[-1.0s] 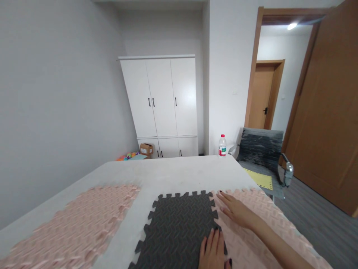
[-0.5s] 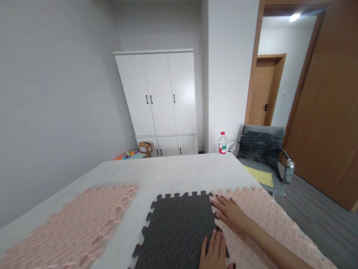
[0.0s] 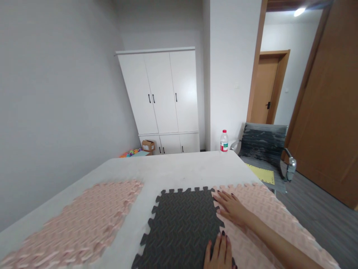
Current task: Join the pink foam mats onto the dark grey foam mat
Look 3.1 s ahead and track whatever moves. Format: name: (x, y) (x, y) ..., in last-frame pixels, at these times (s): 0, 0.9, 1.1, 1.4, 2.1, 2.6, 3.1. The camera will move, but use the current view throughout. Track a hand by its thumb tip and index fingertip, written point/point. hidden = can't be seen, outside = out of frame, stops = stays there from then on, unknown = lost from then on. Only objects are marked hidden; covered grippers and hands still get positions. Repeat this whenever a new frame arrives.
pink foam mat: (87, 215) (87, 215) (87, 215) (114, 201) (195, 158) (230, 169) (230, 168)
left hand: (232, 260)/(230, 239) (129, 235)/(128, 227) unknown

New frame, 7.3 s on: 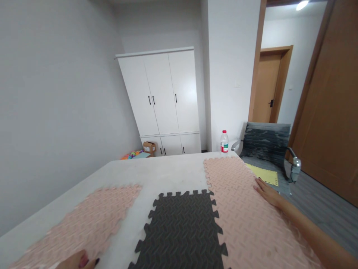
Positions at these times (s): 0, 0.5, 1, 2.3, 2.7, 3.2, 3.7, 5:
pink foam mat: hidden hidden (173, 162) (185, 175) stops

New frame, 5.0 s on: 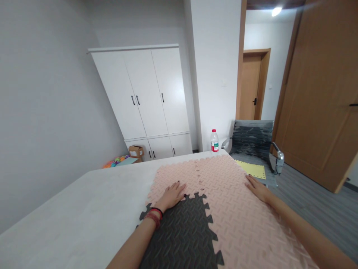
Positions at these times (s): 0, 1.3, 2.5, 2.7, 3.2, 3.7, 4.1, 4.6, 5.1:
left hand: (184, 195)/(185, 185) (202, 195)/(199, 178) (203, 186)/(197, 174) stops

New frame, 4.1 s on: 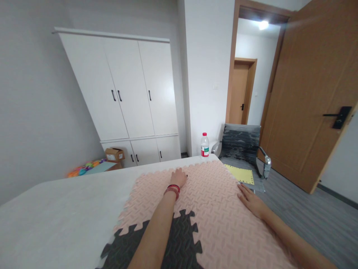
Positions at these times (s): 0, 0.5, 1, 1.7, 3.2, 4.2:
left hand: (187, 177)/(185, 172) (191, 175)/(187, 169) (190, 185)/(184, 176) (190, 214)/(187, 189) (133, 236)/(133, 232) outside

